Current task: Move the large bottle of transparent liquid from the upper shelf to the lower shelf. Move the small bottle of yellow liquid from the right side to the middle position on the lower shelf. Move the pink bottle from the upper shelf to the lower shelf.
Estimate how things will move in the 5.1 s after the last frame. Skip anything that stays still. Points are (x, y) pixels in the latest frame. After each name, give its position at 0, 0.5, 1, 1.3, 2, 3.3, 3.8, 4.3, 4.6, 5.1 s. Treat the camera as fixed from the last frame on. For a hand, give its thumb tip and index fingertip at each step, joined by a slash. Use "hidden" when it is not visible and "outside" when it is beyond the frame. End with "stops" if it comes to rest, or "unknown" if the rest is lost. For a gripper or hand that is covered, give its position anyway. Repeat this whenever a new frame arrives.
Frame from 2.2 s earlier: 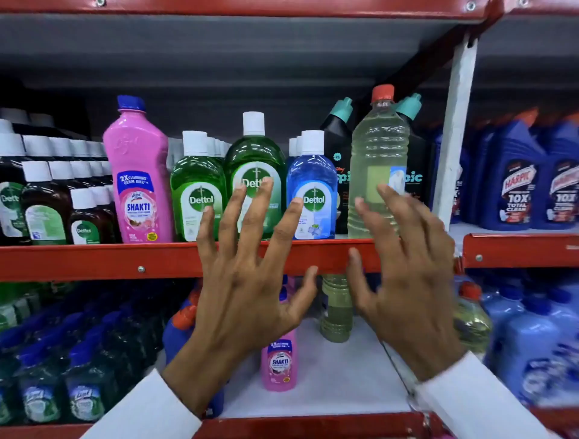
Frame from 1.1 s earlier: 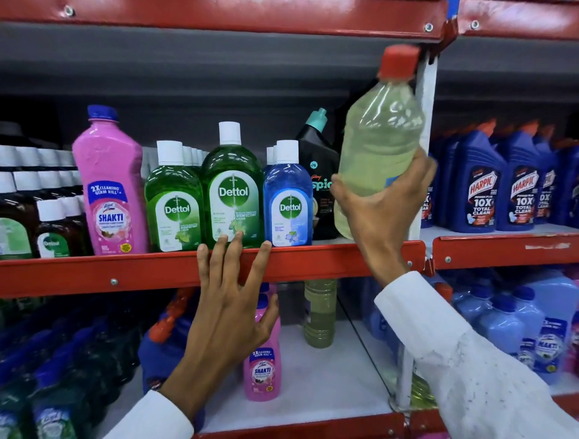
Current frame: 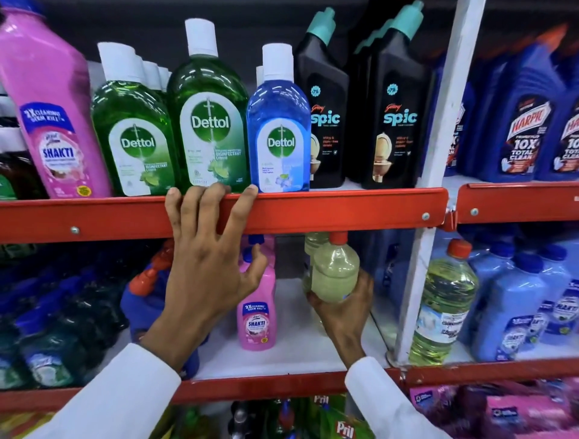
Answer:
yellow liquid bottle with red cap and white label: (443, 303) (443, 303) (443, 303) (442, 302) (481, 294) (336, 304) stops
pink Shakti bottle with blue cap: (47, 109) (47, 109) (47, 109) (47, 109) (47, 109) (47, 109) (47, 109) (31, 87) outside (148, 240)
left hand: (255, 242)/(242, 185) (259, 246)/(242, 188) (276, 237)/(244, 191) (274, 240)/(243, 191) (273, 241)/(241, 193) (246, 257)/(228, 196) (119, 248)/(70, 185) (122, 257)/(80, 196) (129, 259)/(81, 195) (113, 249)/(77, 197)
right hand: (306, 292)/(344, 267) (304, 296)/(347, 262) (426, 333)/(474, 310) (413, 336)/(443, 306) (428, 327)/(474, 286) (299, 280)/(368, 228) (49, 171)/(83, 72) (3, 104)/outside outside (76, 235)/(132, 86)

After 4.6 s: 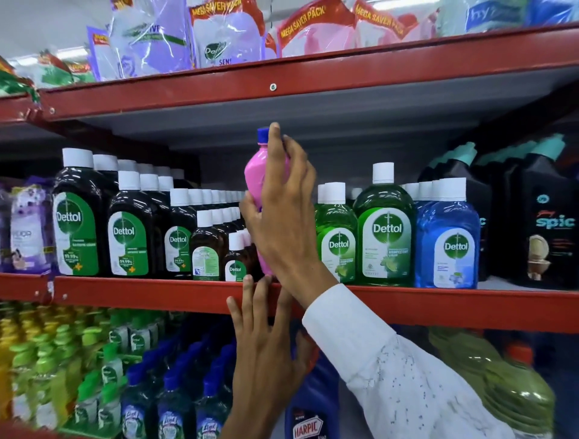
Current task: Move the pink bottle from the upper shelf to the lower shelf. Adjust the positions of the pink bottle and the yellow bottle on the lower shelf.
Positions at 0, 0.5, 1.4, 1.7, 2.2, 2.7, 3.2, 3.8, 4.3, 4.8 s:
yellow liquid bottle with red cap and white label: (518, 398) (518, 398) (518, 398) (518, 398) (518, 398) (518, 398) (518, 398) (518, 398) (518, 398) (526, 421)
pink Shakti bottle with blue cap: (263, 195) (405, 331) (399, 412) (403, 415) (397, 415) (402, 415) (403, 413) (405, 416) stops
left hand: (309, 337)/(291, 282) (309, 327)/(284, 282) (308, 331)/(283, 281) (316, 336)/(288, 288) outside/(372, 428) outside outside/(383, 416) outside/(391, 431) outside/(371, 420) outside/(485, 436)
right hand: (252, 194)/(278, 130) (363, 322)/(432, 230) (378, 406)/(414, 357) (379, 421)/(421, 366) outside outside outside/(414, 424) outside/(420, 430) outside outside

